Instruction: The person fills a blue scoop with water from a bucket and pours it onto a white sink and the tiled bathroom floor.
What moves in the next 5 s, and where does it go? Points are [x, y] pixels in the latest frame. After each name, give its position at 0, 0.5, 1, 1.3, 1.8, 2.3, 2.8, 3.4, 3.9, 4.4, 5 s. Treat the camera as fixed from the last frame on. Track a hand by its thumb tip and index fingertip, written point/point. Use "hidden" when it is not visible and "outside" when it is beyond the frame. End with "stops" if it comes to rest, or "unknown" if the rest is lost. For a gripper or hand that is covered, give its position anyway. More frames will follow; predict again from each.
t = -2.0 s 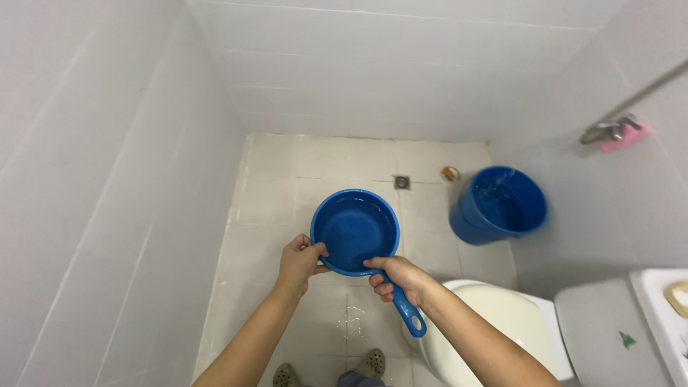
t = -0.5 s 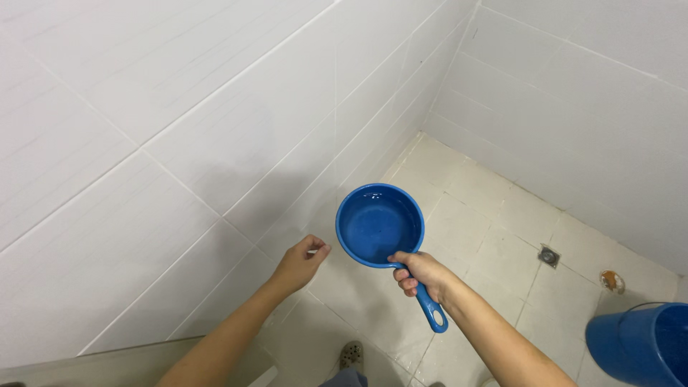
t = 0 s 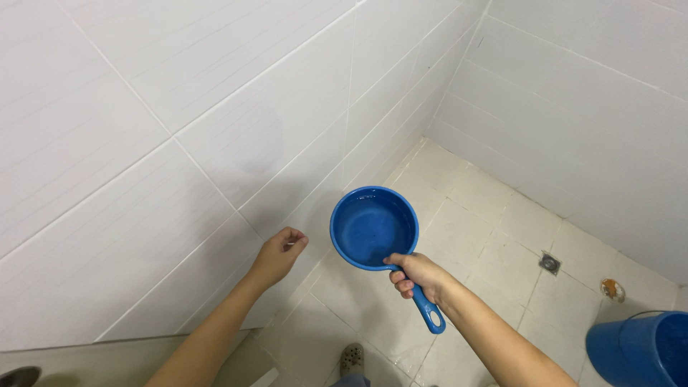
blue plastic water scoop: [375, 230] [375, 258] [373, 334] [363, 376] outside outside outside outside outside outside outside
left hand: [306, 239]/[303, 240] [301, 261]/[302, 262] [278, 350]/[282, 342] outside outside outside outside outside outside outside outside
right hand: [388, 261]/[388, 267] [389, 289]/[390, 297] [392, 371]/[389, 379] outside outside outside outside outside outside outside outside

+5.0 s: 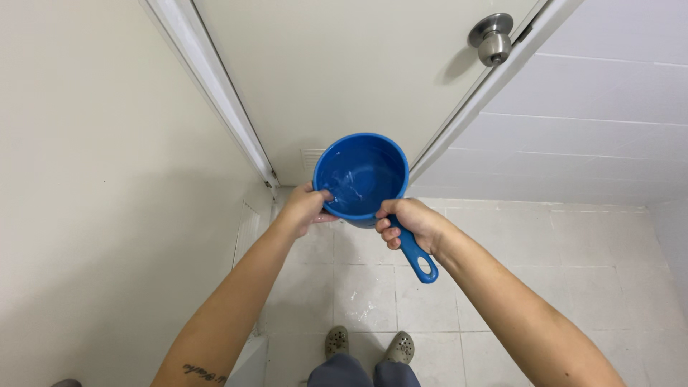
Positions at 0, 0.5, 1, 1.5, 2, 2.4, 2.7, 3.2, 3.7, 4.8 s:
blue plastic water scoop: [362, 183] [352, 190] [344, 196] [338, 172] [342, 172] [334, 192] [334, 197] [329, 223] [328, 241] [363, 255]
left hand: [331, 192]/[335, 187] [321, 203]/[325, 200] [314, 205]/[318, 207] [305, 179]/[311, 182] [306, 178]/[311, 182] [293, 182]/[300, 190] [293, 190]/[298, 193] [297, 187]/[295, 186] [306, 201]/[303, 197] [348, 231]/[349, 221]
right hand: [380, 213]/[385, 213] [406, 209]/[390, 177] [366, 230]/[375, 211] [356, 196]/[362, 179] [361, 204]/[370, 182] [344, 214]/[353, 192] [346, 229]/[361, 211] [333, 248]/[345, 243] [335, 262]/[341, 260] [374, 264]/[380, 266]

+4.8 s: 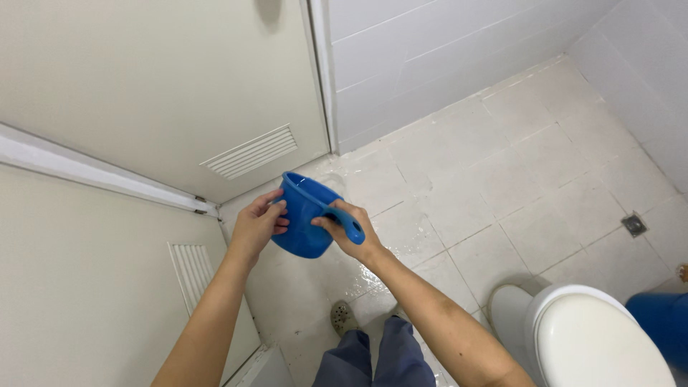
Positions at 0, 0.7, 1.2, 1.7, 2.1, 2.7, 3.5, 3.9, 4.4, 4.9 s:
blue plastic water scoop: [305, 217] [339, 221] [399, 227] [472, 234] [543, 239] [645, 205] outside outside outside outside
left hand: [282, 203]/[283, 192] [302, 200]/[309, 208] [383, 201]/[384, 206] [446, 209]/[441, 217] [510, 209]/[497, 222] [609, 184]/[599, 190] outside/[687, 150] outside outside outside
right hand: [314, 221]/[323, 220] [345, 235]/[355, 230] [413, 224]/[412, 233] [483, 243]/[487, 246] [541, 265]/[551, 253] [626, 233]/[643, 220] outside outside outside outside

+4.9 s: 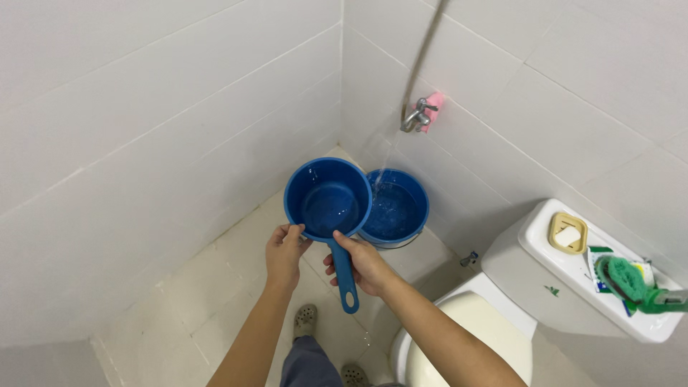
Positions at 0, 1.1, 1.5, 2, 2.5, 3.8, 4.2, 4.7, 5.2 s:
blue plastic water scoop: [328, 202] [386, 186] [411, 204] [403, 218] [401, 225] [430, 197] [434, 219] [406, 254] [412, 317]
left hand: [298, 225]/[300, 229] [329, 175]/[329, 178] [338, 183]/[338, 185] [339, 193]/[339, 194] [332, 196]/[332, 198] [396, 196]/[387, 191] [411, 210]/[402, 216] [381, 236]/[376, 231] [396, 283]/[393, 277]
right hand: [337, 230]/[328, 247] [379, 207]/[375, 215] [401, 229]/[421, 229] [405, 239]/[419, 229] [386, 232]/[388, 243] [439, 214]/[429, 231] [443, 241]/[430, 258] [395, 287]/[383, 292] [392, 375]/[429, 375]

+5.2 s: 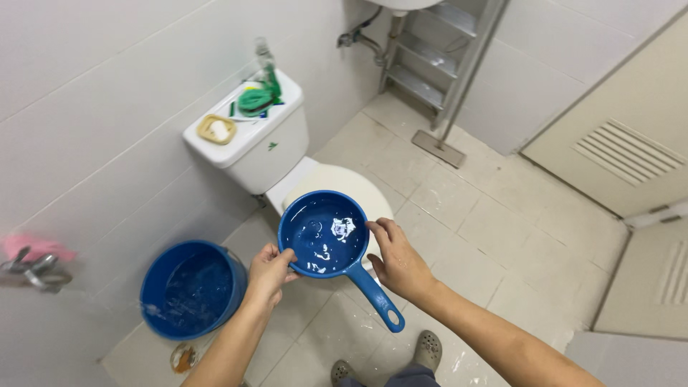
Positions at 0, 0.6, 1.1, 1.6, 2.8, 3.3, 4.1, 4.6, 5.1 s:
blue plastic water scoop: [325, 236] [492, 220] [605, 199] [648, 167] outside outside outside outside outside
left hand: [292, 252]/[286, 256] [449, 229]/[443, 229] [552, 198]/[548, 197] [598, 164]/[592, 159] [646, 56]/[626, 71] [628, 62]/[612, 77] [634, 65]/[617, 82] [631, 66]/[613, 83] [609, 71]/[594, 86]
right hand: [372, 259]/[368, 225] [514, 266]/[509, 243] [621, 245]/[637, 238] [662, 206]/[678, 203] outside outside outside outside outside

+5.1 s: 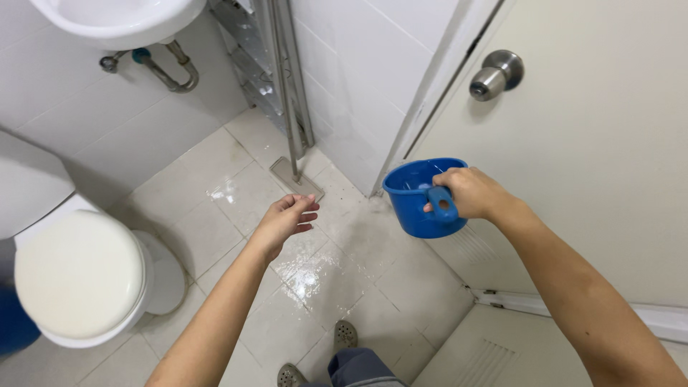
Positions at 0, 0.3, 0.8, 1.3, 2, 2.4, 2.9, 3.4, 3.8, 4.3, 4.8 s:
blue plastic water scoop: [426, 198] [413, 192] [403, 185] [391, 194] [367, 204] [348, 244] [293, 257] [273, 285] [230, 312] [194, 315] [43, 328]
left hand: [310, 194]/[313, 203] [293, 199]/[297, 210] [284, 201]/[290, 209] [261, 218]/[269, 225] [223, 241]/[235, 246] [184, 272]/[199, 274] [145, 301]/[162, 301] [103, 331]/[123, 330] [66, 364]/[89, 361] [34, 385]/[62, 378] outside/[17, 384]
right hand: [422, 213]/[437, 195] [410, 195]/[426, 185] [406, 206]/[421, 194] [388, 202]/[395, 186] [378, 214]/[387, 207] [332, 253]/[340, 232] [299, 276]/[314, 255] [257, 304]/[266, 271] [199, 322]/[222, 287] [161, 327]/[180, 292] [66, 345]/[69, 318]

